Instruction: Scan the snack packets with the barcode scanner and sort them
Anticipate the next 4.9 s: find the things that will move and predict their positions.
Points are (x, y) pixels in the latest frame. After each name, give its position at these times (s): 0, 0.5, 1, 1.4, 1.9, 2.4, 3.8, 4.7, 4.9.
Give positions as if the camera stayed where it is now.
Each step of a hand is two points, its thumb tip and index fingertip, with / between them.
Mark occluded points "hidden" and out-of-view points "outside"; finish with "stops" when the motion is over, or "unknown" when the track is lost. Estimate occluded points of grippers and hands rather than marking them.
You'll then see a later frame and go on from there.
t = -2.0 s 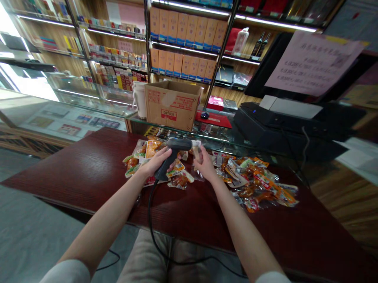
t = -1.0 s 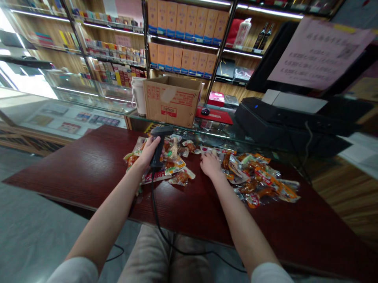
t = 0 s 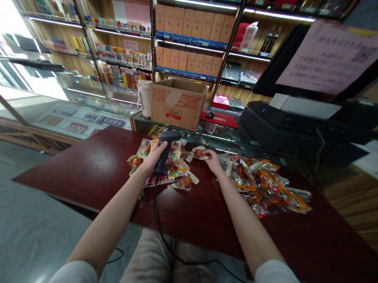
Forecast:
black barcode scanner: (167, 144) (173, 147) (181, 156) (183, 158) (175, 150) (162, 144) (179, 153) (176, 152) (170, 148)
white-edged brown meat packet: (200, 153) (195, 159) (203, 151) (202, 151) (212, 158) hidden hidden hidden hidden
clear brown meat packet: (187, 156) (187, 156) (187, 156) (187, 156) (187, 156) (187, 156) (205, 155) (210, 154) (220, 163)
left hand: (169, 141)/(169, 143) (174, 147)/(173, 146) (182, 156)/(182, 159) (187, 160)/(185, 160) (178, 148)/(176, 151) (166, 139)/(165, 142) (180, 150)/(181, 156) (180, 149)/(178, 152) (173, 144)/(172, 145)
right hand: (202, 158)/(202, 155) (198, 160)/(200, 153) (201, 156)/(207, 155) (200, 156)/(206, 156) (216, 155)/(216, 149) (213, 163)/(212, 161) (204, 161)/(206, 151) (211, 161)/(211, 153) (219, 161)/(219, 153)

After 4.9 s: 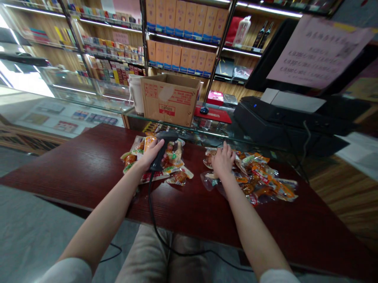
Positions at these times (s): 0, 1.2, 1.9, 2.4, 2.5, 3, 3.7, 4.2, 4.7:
black barcode scanner: (164, 144) (156, 141) (160, 142) (167, 145) (169, 146) (165, 144) (166, 143) (165, 142) (168, 145)
clear packet with pale stick snack: (179, 147) hidden (185, 152) (195, 150) (195, 150) (194, 147) (194, 150) stops
left hand: (166, 140)/(166, 142) (158, 136)/(160, 139) (162, 138)/(162, 141) (168, 142)/(169, 146) (170, 144)/(174, 148) (164, 139)/(173, 145) (164, 139)/(173, 142) (163, 139)/(174, 147) (165, 141)/(175, 148)

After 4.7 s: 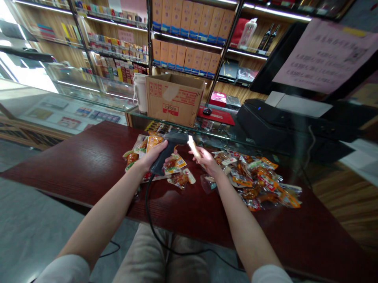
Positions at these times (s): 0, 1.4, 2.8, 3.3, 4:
black barcode scanner: (171, 145) (152, 136) (176, 153) (178, 153) (158, 139)
clear packet with pale stick snack: (195, 149) (203, 153) hidden hidden hidden
orange-backed snack packet: (176, 164) (178, 160) (204, 150) (203, 152) (207, 155)
left hand: (169, 141)/(178, 148) (155, 132)/(154, 135) (178, 152)/(177, 154) (180, 151)/(179, 154) (159, 135)/(163, 137)
right hand: (198, 162)/(194, 148) (179, 160)/(183, 156) (204, 147)/(204, 150) (205, 148)/(204, 146) (205, 158)/(204, 158)

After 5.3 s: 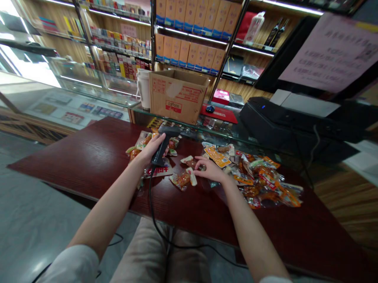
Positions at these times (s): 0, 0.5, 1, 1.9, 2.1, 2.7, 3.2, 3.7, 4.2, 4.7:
black barcode scanner: (165, 140) (168, 142) (174, 144) (184, 153) (184, 153) (163, 137) (165, 138) (172, 142) (178, 149) (182, 151)
clear chicken leg packet: (190, 162) (201, 153) (207, 148) (208, 149) (207, 146) (222, 152) (225, 155) hidden hidden hidden
chicken leg packet with cream edge: (183, 179) (183, 179) (183, 179) (183, 179) (183, 179) (183, 179) (183, 179) (195, 166) (207, 153) (207, 153)
left hand: (167, 133)/(169, 136) (170, 136)/(171, 139) (177, 140)/(177, 144) (187, 149)/(186, 159) (189, 151)/(185, 158) (165, 132)/(166, 135) (166, 133)/(167, 135) (173, 139)/(174, 143) (179, 146)/(180, 152) (182, 147)/(184, 157)
right hand: (194, 170)/(197, 170) (197, 159)/(201, 154) (208, 155)/(212, 149) (206, 152)/(210, 151) (206, 152)/(210, 149) (215, 155)/(212, 148) (190, 167)/(192, 168) unknown

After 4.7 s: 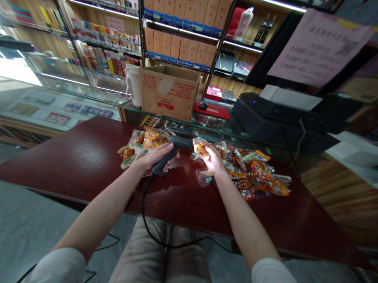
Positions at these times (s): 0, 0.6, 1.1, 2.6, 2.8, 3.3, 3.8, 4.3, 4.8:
black barcode scanner: (175, 148) (143, 130) (142, 132) (165, 140) (171, 143) (173, 144) (173, 145) (151, 133) (142, 131)
chicken leg packet with cream edge: (201, 149) (209, 150) hidden hidden hidden hidden hidden hidden hidden
clear braised meat packet: hidden (166, 134) (166, 134) (193, 148) (190, 148) (190, 148) (190, 148) (203, 142) hidden
left hand: (175, 144)/(179, 154) (146, 124)/(149, 128) (146, 127)/(145, 131) (166, 136)/(169, 137) (172, 141)/(173, 142) (176, 144)/(174, 147) (175, 144)/(173, 146) (156, 129)/(153, 131) (147, 126)/(146, 129)
right hand: (205, 146)/(206, 145) (210, 150)/(209, 150) (169, 141)/(175, 139) (195, 136)/(194, 138) (195, 135)/(192, 139) (196, 134)/(190, 138) (194, 133)/(190, 139) (204, 139)/(203, 133) (189, 149)/(187, 145)

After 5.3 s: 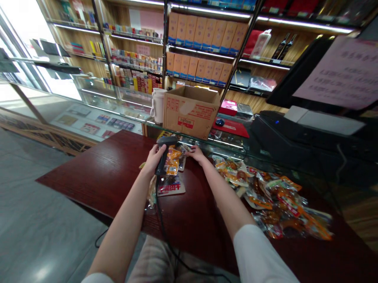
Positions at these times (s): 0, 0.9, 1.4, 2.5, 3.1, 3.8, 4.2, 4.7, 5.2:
black barcode scanner: (165, 148) (187, 160) (189, 161) (168, 149) (169, 150) (182, 153) (187, 157) (177, 153) (154, 147)
cream-edged braised meat packet: (184, 153) (208, 161) (207, 165) hidden hidden hidden hidden hidden hidden
small clear dark snack packet: hidden (193, 171) (193, 171) (193, 171) (193, 169) (207, 158) (206, 159) (208, 159) hidden
orange snack packet: (172, 162) (172, 162) (172, 162) (172, 162) (172, 162) (172, 162) (172, 162) (172, 162) (180, 169)
left hand: (167, 145)/(166, 146) (189, 160)/(188, 159) (192, 162)/(189, 161) (173, 147)/(169, 148) (174, 148)/(170, 149) (184, 154)/(182, 154) (190, 159)/(186, 161) (181, 152)/(177, 153) (157, 143)/(157, 146)
right hand: (184, 153)/(190, 149) (212, 157)/(212, 161) (211, 158)/(207, 162) (202, 168)/(200, 165) (194, 167)/(195, 163) (204, 159)/(207, 156) (200, 163)/(204, 157) (212, 160)/(210, 151) (184, 169)/(187, 160)

